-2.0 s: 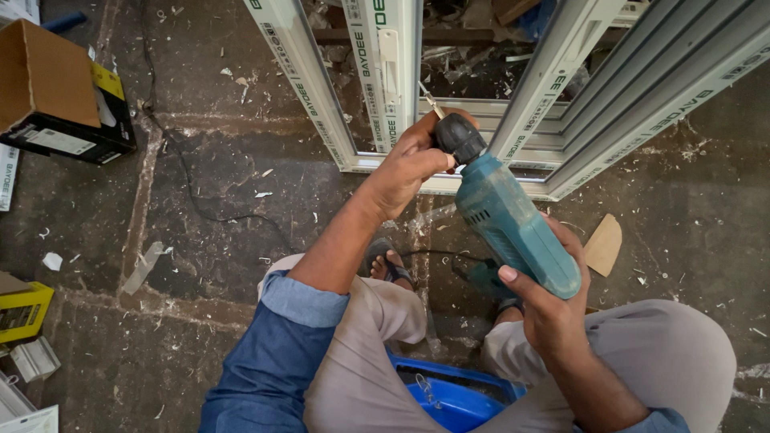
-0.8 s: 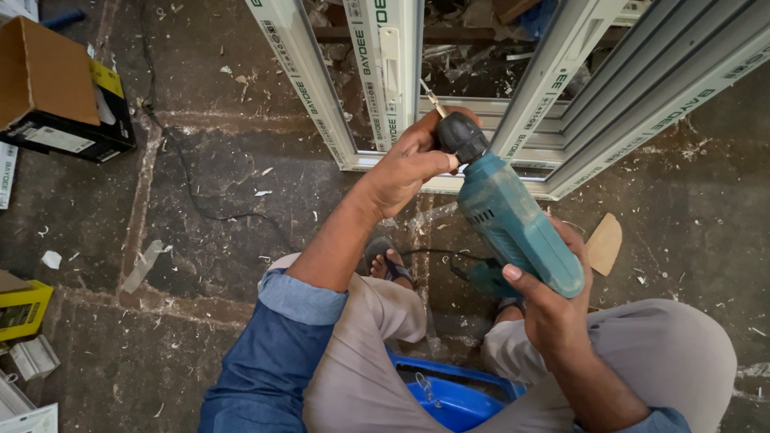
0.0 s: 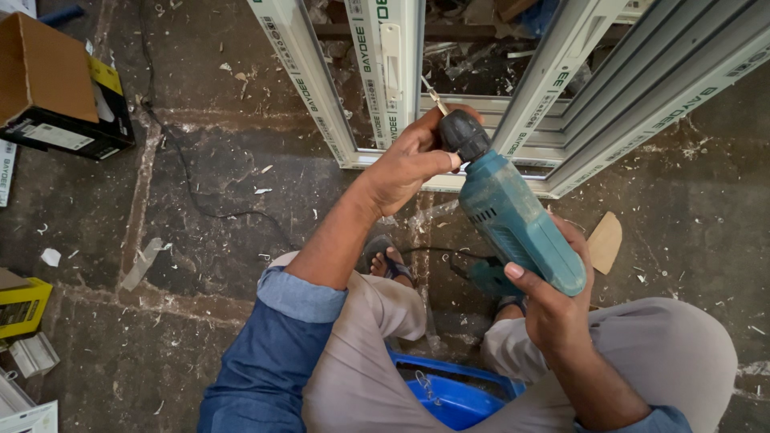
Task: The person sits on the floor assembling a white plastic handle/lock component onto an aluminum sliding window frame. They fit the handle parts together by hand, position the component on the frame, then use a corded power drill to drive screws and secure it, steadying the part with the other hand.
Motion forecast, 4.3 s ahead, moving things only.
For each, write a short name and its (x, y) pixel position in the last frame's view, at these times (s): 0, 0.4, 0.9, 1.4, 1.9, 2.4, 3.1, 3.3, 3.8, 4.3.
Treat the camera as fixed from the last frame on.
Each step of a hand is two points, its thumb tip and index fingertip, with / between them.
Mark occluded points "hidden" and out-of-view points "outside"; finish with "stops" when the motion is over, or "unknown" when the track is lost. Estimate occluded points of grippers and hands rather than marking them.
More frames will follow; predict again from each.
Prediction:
left hand: (454, 163)/(475, 119) (455, 164)/(476, 119) (456, 166)/(475, 120) (442, 155)/(474, 122) (448, 148)/(475, 123) (452, 142)/(469, 132) (463, 139)/(474, 129) (461, 138)/(467, 133) (466, 131)/(449, 137) (467, 125)/(448, 146)
right hand: (514, 273)/(545, 217) (515, 274)/(547, 218) (515, 274)/(547, 217) (515, 272)/(543, 219) (524, 267)/(540, 215) (530, 263)/(536, 214) (535, 259)/(497, 232) (519, 266)/(495, 229) (485, 287)/(521, 216) (496, 273)/(535, 212)

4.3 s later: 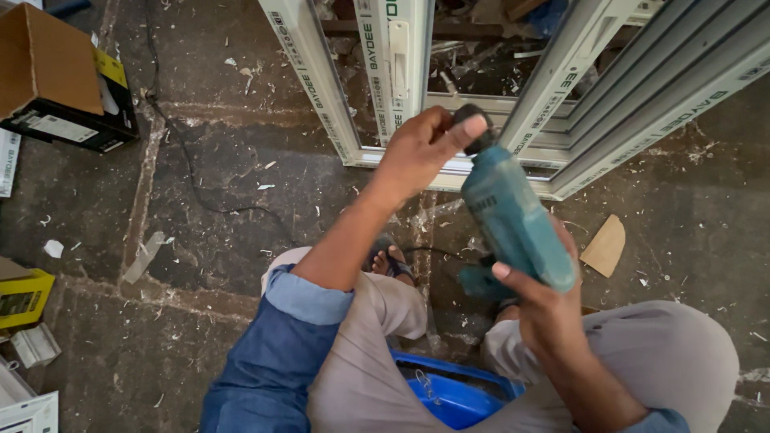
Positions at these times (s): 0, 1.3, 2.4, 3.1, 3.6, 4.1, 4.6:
teal corded power drill: (510, 210) (630, 210) (591, 223) (580, 225) (575, 228) stops
white window sash with handle: (397, 69) (397, 78) (494, 71) stops
left hand: (473, 125)/(453, 146) (414, 108)/(381, 102) (491, 120)/(462, 110) (453, 115)/(431, 107) (454, 77)/(468, 63) (504, 81)/(471, 51) (513, 73)/(497, 42)
right hand: (499, 274)/(540, 214) (610, 256)/(662, 218) (573, 265)/(613, 230) (568, 264)/(594, 229) (566, 265)/(590, 225) (560, 266)/(584, 225) (557, 267)/(591, 226)

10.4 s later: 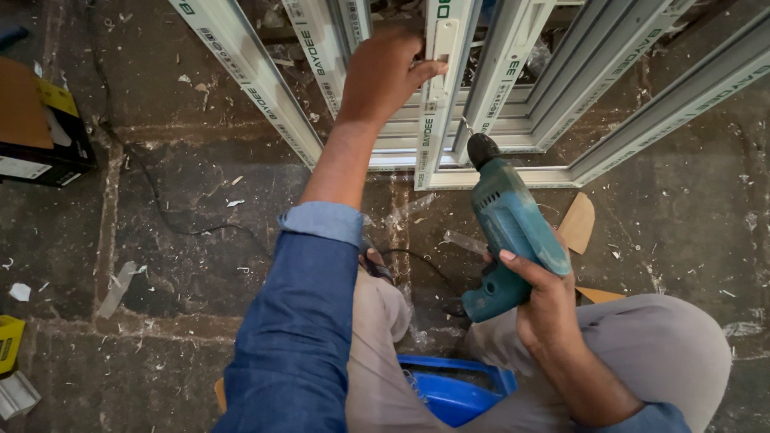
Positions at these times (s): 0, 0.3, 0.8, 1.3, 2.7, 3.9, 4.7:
teal corded power drill: (513, 219) (513, 218) (509, 220) (507, 207) (474, 174) (465, 171) (467, 159)
right hand: (503, 259)/(523, 215) (506, 259)/(524, 217) (502, 258)/(521, 217) (493, 269)/(538, 219) (446, 226)/(509, 191) (442, 218)/(499, 178) (447, 209)/(500, 165)

